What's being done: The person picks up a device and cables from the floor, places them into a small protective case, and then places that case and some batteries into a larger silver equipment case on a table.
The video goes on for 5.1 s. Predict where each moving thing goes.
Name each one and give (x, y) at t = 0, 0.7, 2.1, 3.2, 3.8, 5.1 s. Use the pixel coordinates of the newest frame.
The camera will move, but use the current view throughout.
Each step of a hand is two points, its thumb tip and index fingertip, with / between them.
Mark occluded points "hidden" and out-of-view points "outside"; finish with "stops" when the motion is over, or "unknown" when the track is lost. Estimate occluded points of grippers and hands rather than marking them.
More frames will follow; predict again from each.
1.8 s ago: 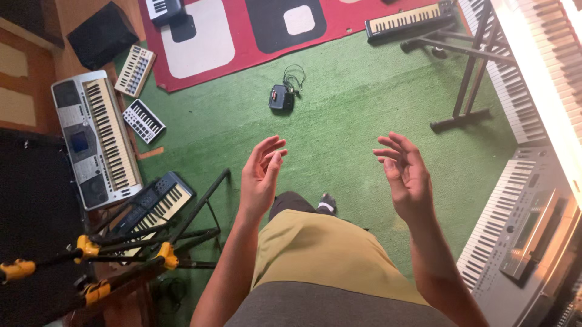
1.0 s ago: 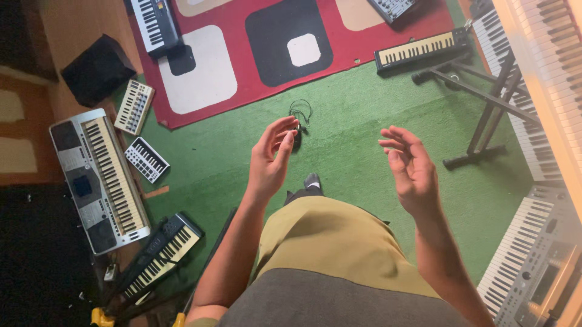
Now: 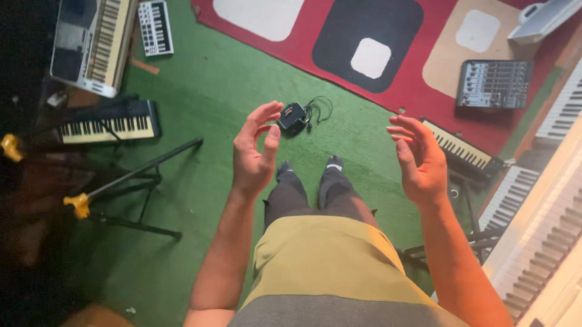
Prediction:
black bodypack transmitter with headset mic: (296, 128) (296, 128) (296, 128) (297, 131) (297, 132) (290, 118)
left hand: (276, 128)/(274, 103) (265, 100)/(261, 85) (300, 122)/(293, 113) (297, 128)/(291, 125) (293, 122)/(291, 121) (286, 110)/(285, 108)
right hand: (399, 144)/(402, 119) (359, 94)/(357, 77) (332, 105)/(337, 97) (331, 109)/(329, 109) (335, 116)/(332, 117) (310, 109)/(308, 97)

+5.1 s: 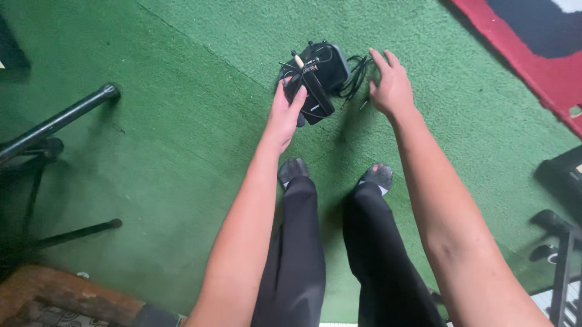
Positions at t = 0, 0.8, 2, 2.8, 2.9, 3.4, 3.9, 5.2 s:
black bodypack transmitter with headset mic: (311, 94) (302, 161) hidden hidden hidden hidden outside outside
black audio cable: (357, 77) (379, 138) hidden hidden hidden hidden hidden outside
left hand: (305, 88)/(302, 75) (288, 157)/(290, 136) unknown
right hand: (369, 79)/(371, 45) (392, 154)/(397, 151) unknown

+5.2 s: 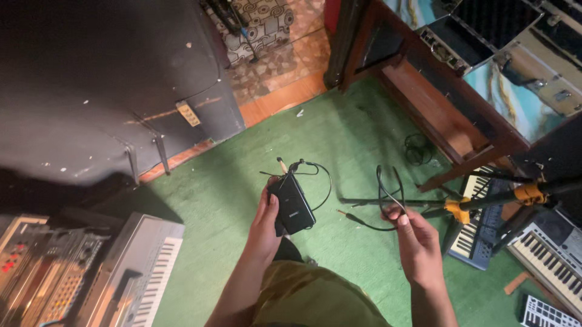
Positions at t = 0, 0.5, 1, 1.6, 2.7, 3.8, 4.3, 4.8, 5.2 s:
black bodypack transmitter with headset mic: (292, 203) (291, 152) (282, 119) (316, 87) (342, 30) (389, 5) (398, 20) (401, 36) (401, 37)
black audio cable: (386, 200) (367, 128) (355, 91) (387, 41) outside outside outside outside (429, 4)
left hand: (272, 196)/(277, 181) (268, 122)/(277, 119) (265, 72)/(275, 70) (312, 36)/(316, 35) outside outside outside outside outside
right hand: (402, 220)/(391, 218) (380, 146)/(371, 148) (363, 105)/(357, 105) (396, 55)/(388, 59) outside outside outside outside (437, 8)/(437, 10)

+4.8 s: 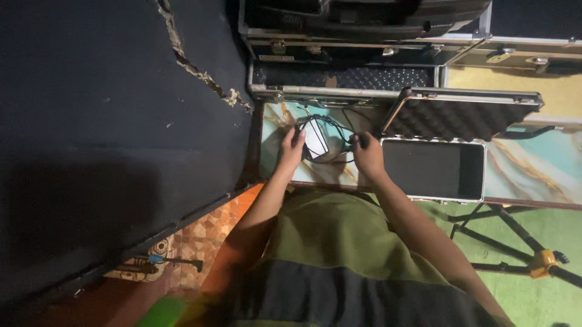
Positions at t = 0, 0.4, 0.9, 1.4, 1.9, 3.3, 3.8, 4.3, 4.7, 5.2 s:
black audio cable: (342, 139) (341, 141) (342, 142) (347, 152) (347, 152) (347, 152) (347, 152) hidden hidden hidden
left hand: (303, 132)/(300, 127) (308, 132)/(298, 125) (307, 136)/(292, 124) (335, 157)/(325, 121) (408, 171)/(399, 128) (458, 201)/(477, 172) outside outside outside outside
right hand: (354, 137)/(352, 139) (357, 139)/(355, 136) (356, 144)/(363, 133) (416, 160)/(422, 137) (505, 190)/(523, 162) outside outside outside outside outside

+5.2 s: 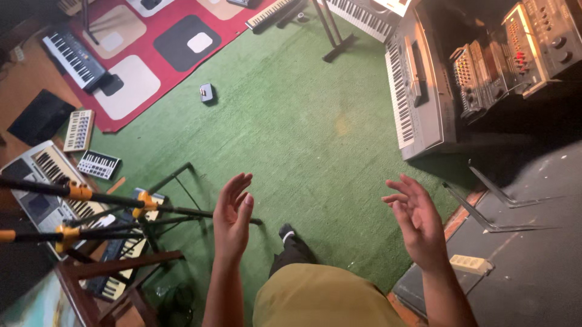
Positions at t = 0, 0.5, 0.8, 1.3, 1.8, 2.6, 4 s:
left hand: (250, 196)/(242, 175) (202, 134)/(198, 116) (177, 112)/(174, 98) (183, 61)/(182, 56) (212, 29)/(203, 24) outside outside
right hand: (397, 205)/(401, 176) (333, 130)/(340, 108) (307, 101)/(314, 82) (304, 40)/(308, 27) outside outside outside

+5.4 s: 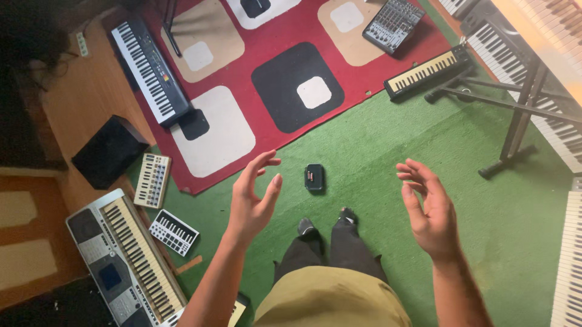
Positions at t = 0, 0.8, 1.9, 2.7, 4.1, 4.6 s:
black wireless receiver box with antennas: (315, 177) (315, 177) (315, 177) (315, 173) (362, 167) (397, 173)
pair of AA batteries: (310, 175) (310, 175) (310, 175) hidden (314, 164) (321, 185)
left hand: (280, 179)/(272, 153) (308, 154)/(300, 141) (315, 174)/(307, 170) (309, 175)/(304, 170) (309, 159)/(311, 154) (314, 183)/(317, 174)
right hand: (405, 188)/(408, 162) (360, 141)/(361, 128) (325, 172)/(327, 168) (316, 174)/(320, 173) (382, 155)/(374, 150) (426, 167)/(416, 158)

